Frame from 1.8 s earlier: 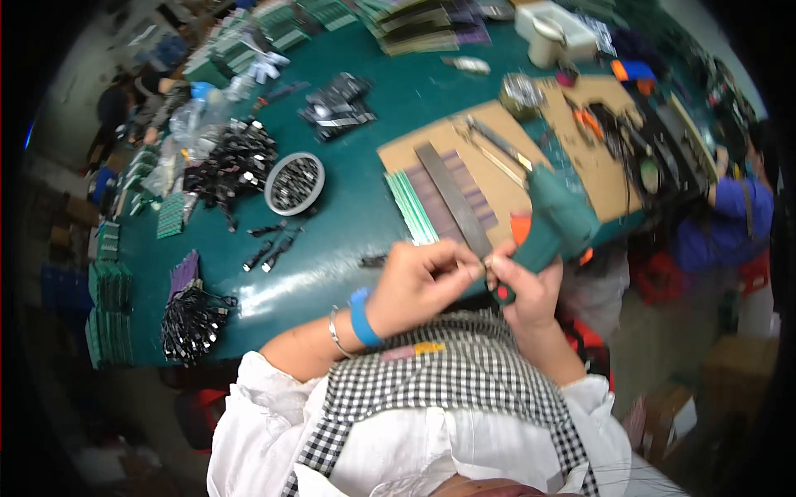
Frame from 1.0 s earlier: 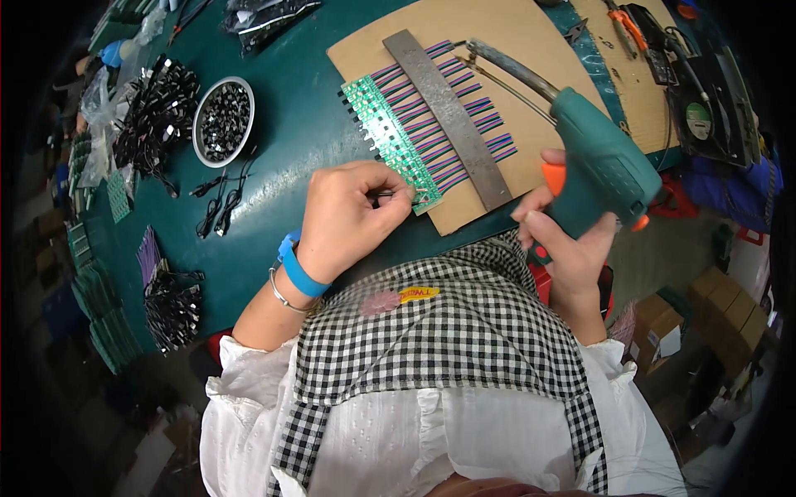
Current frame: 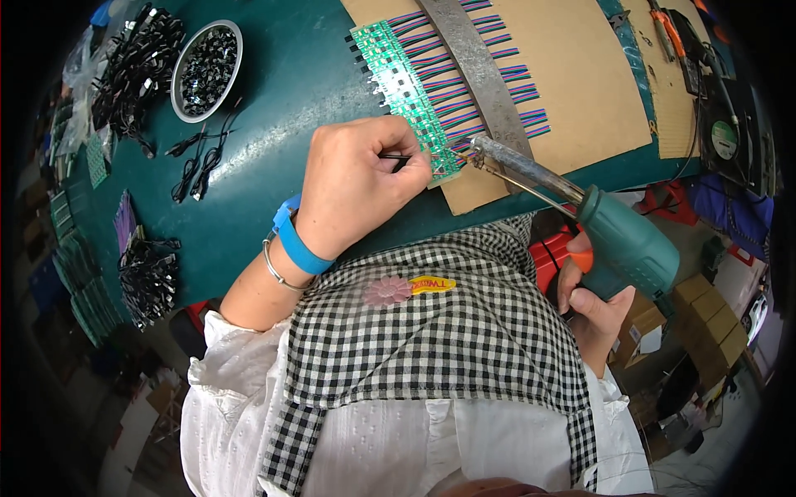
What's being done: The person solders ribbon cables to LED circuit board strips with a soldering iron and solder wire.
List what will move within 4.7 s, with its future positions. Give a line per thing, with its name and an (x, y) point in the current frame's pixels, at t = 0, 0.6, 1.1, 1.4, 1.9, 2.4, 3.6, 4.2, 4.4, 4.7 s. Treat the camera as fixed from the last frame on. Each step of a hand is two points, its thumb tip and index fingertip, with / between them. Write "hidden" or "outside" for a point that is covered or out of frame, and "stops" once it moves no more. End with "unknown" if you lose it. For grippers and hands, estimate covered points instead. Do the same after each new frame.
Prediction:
green soldering gun: (616, 236) (616, 229) (628, 235) (620, 243) (614, 239) (606, 238) (710, 190) (658, 172) (651, 185) (638, 218)
black USB cable: (396, 159) (398, 160) (393, 153) (403, 155) (405, 150) (408, 151) (347, 178) stops
black USB cable: (206, 171) (206, 171) (206, 171) (206, 171) (206, 171) (206, 171) hidden (236, 138) (266, 155) (386, 146)
left hand: (418, 154)/(406, 159) (422, 150)/(408, 157) (417, 153)/(404, 153) (428, 154)/(410, 154) (421, 157)/(408, 152) (417, 154)/(409, 151) (245, 120)/(242, 120) (245, 123)/(239, 123) (290, 122)/(289, 122) (403, 140)/(401, 132)
right hand: (576, 296)/(584, 231) (574, 290)/(583, 232) (585, 297)/(589, 230) (578, 304)/(588, 240) (576, 293)/(583, 243) (571, 293)/(581, 232) (648, 249)/(671, 175) (607, 233)/(624, 157) (600, 245)/(616, 168) (590, 281)/(608, 205)

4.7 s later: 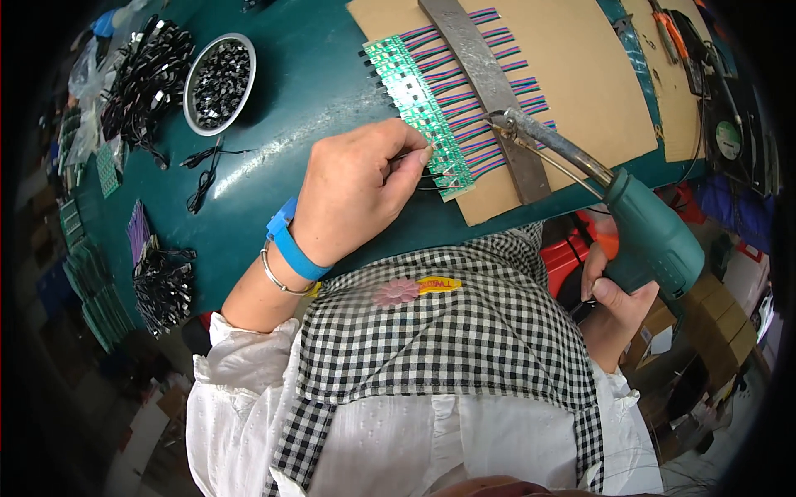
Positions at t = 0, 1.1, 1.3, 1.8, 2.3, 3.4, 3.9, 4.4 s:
green soldering gun: (644, 224) (624, 225) (632, 224) (634, 227) (620, 236) (651, 214) (640, 197) (642, 197)
black USB cable: (400, 158) (415, 165) (415, 164) hidden hidden hidden (351, 183) (351, 183)
black USB cable: (203, 188) (203, 188) (203, 188) (203, 188) (203, 188) (203, 188) (218, 156) (221, 178)
left hand: (417, 154)/(416, 146) (429, 161)/(426, 160) (428, 161)/(425, 160) (421, 169)/(440, 158) (419, 182)/(442, 164) (412, 192)/(430, 169) (220, 148)/(213, 151) (236, 154)/(235, 157)
right hand: (598, 286)/(616, 211) (585, 288)/(592, 226) (597, 278)/(599, 218) (593, 288)/(602, 217) (582, 294)/(598, 221) (612, 283)/(613, 215) (606, 269)/(604, 194) (604, 262)/(603, 193)

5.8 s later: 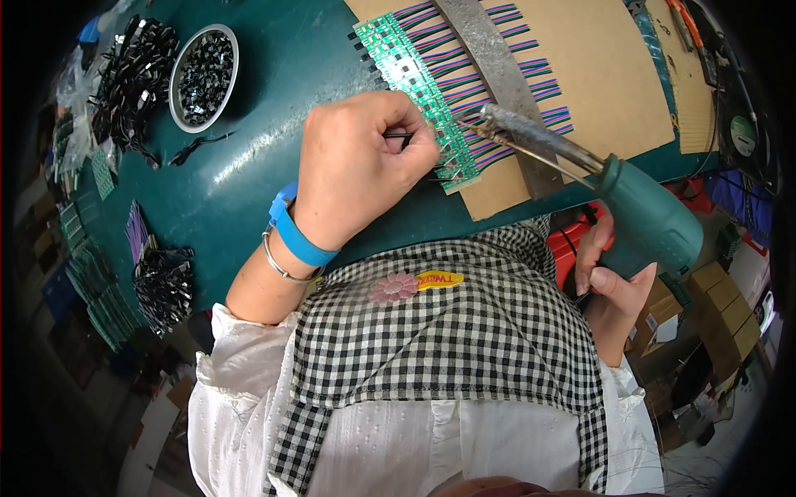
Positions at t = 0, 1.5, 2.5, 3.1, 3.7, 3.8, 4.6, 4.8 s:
green soldering gun: (643, 211) (646, 216) (650, 207) (661, 189) (666, 166) (659, 142) (609, 113) (629, 128)
black USB cable: (398, 135) (391, 133) (394, 133) (346, 164) hidden hidden hidden hidden
black USB cable: (187, 150) (187, 150) (187, 150) (187, 150) (334, 153) (411, 172) (490, 195) (493, 190)
left hand: (421, 132)/(411, 136) (420, 130)/(409, 133) (415, 138)/(406, 135) (242, 144)/(235, 137) (326, 144)/(327, 138) (402, 169)/(400, 160) (475, 195)/(484, 189) (477, 194)/(485, 187)
right hand: (599, 269)/(605, 222) (601, 280)/(604, 210) (605, 265)/(605, 198) (616, 262)/(613, 185) (608, 243)/(612, 154) (586, 220)/(593, 127) (519, 182)/(552, 95) (503, 193)/(542, 108)

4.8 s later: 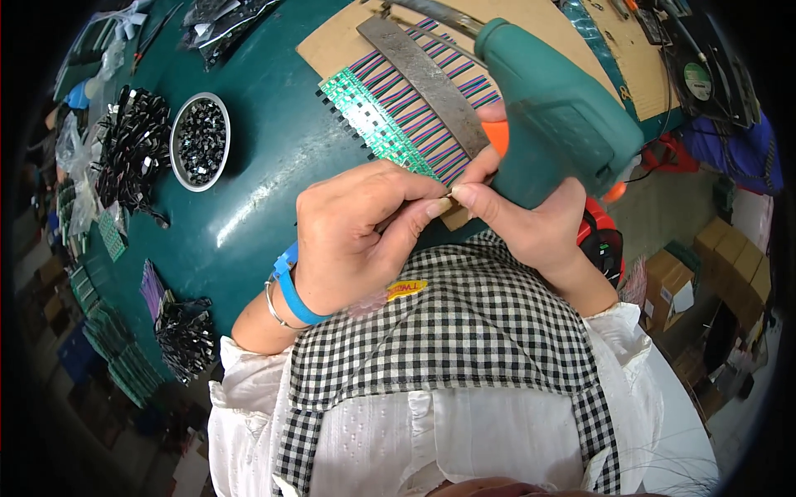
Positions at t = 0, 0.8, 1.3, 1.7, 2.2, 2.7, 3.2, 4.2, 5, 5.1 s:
green soldering gun: (553, 109) (608, 165) (586, 182) (584, 184) (601, 176) (608, 179) (598, 187) (617, 167) (693, 102) (702, 102)
black USB cable: (444, 198) (360, 158) (360, 153) (361, 152) (363, 153) (361, 159) (371, 166) (277, 199) (332, 199) (332, 199)
black USB cable: hidden hidden hidden hidden hidden hidden hidden hidden (160, 214) (182, 250)
left hand: (433, 205)/(437, 197) (383, 154)/(378, 151) (382, 152)/(376, 150) (384, 151)/(378, 147) (382, 151)/(377, 146) (385, 159)/(377, 155) (389, 160)/(377, 163) (368, 174)/(362, 165) (173, 210)/(158, 207) (196, 237)/(186, 229)
right hand: (456, 199)/(473, 118) (564, 240)/(570, 169) (552, 249)/(557, 193) (550, 246)/(557, 201) (565, 252)/(564, 183) (570, 251)/(572, 183) (562, 260)/(563, 190) (581, 243)/(573, 175) (643, 173)/(650, 97) (655, 176)/(663, 100)

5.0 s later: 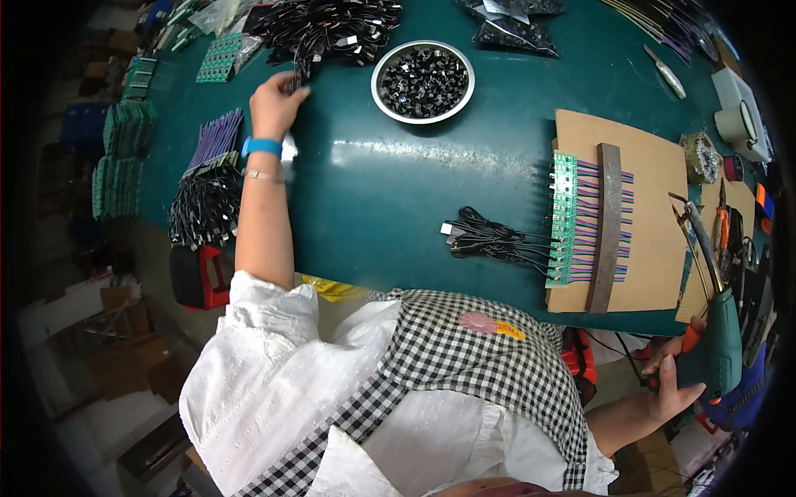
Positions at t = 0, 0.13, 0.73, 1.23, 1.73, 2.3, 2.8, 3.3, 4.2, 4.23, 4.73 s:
green soldering gun: (719, 333) (724, 335) (689, 267) (653, 235) (646, 232) (661, 322) (656, 332) (642, 337) (649, 338) stops
black USB cable: (294, 83) (285, 130) (440, 188) (541, 238) (542, 238) (526, 206) (525, 211) (525, 209) (529, 211) (528, 211) (534, 223)
left hand: (307, 92)/(296, 77) (308, 133)/(304, 119) (455, 176)/(469, 170) (570, 247)/(569, 244) (567, 242)/(567, 240) (548, 218)/(544, 217) (549, 222)/(543, 220) (546, 223)/(540, 220) (548, 223)/(543, 221) (548, 223)/(543, 220) (551, 231)/(548, 226)
right hand: (670, 353)/(700, 316) (675, 359)/(705, 322) (632, 301)/(658, 254) (594, 263)/(607, 244) (588, 262)/(600, 252) (622, 348)/(637, 309) (618, 360)/(631, 321) (600, 367)/(622, 325) (606, 369)/(627, 325) stops

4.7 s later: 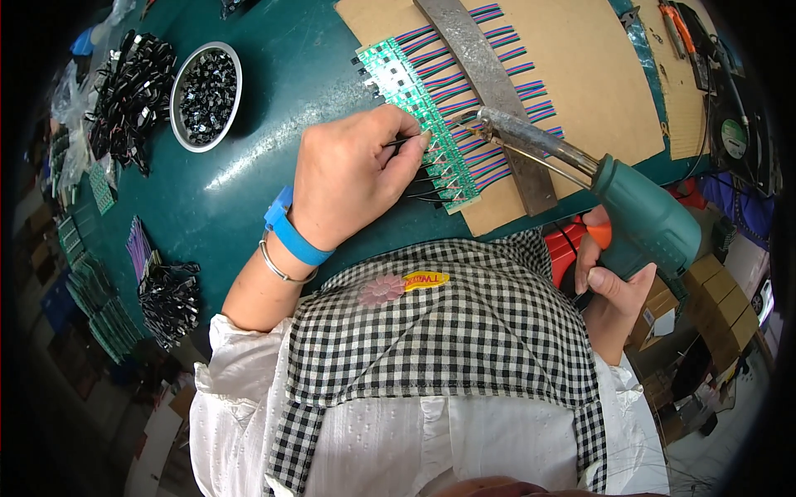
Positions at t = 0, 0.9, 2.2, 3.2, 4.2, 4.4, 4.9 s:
green soldering gun: (638, 211) (643, 207) (651, 176) (656, 173) (659, 163) (656, 157) (679, 169)
black USB cable: (399, 143) (388, 133) (327, 175) stops
bunch of black USB cables: hidden hidden (126, 106) (78, 229) (245, 156) (251, 141) (250, 146)
left hand: (420, 141)/(408, 139) (416, 137)/(403, 136) (136, 110)/(116, 98) (70, 216)/(75, 206) (292, 172)/(270, 147) (291, 144)/(277, 133) (240, 160)/(230, 161)
right hand: (591, 274)/(603, 202) (598, 271)/(607, 196) (609, 240)/(610, 169) (614, 214)/(608, 208) (612, 207)/(610, 180) (609, 205)/(609, 191) (632, 215)/(634, 156)

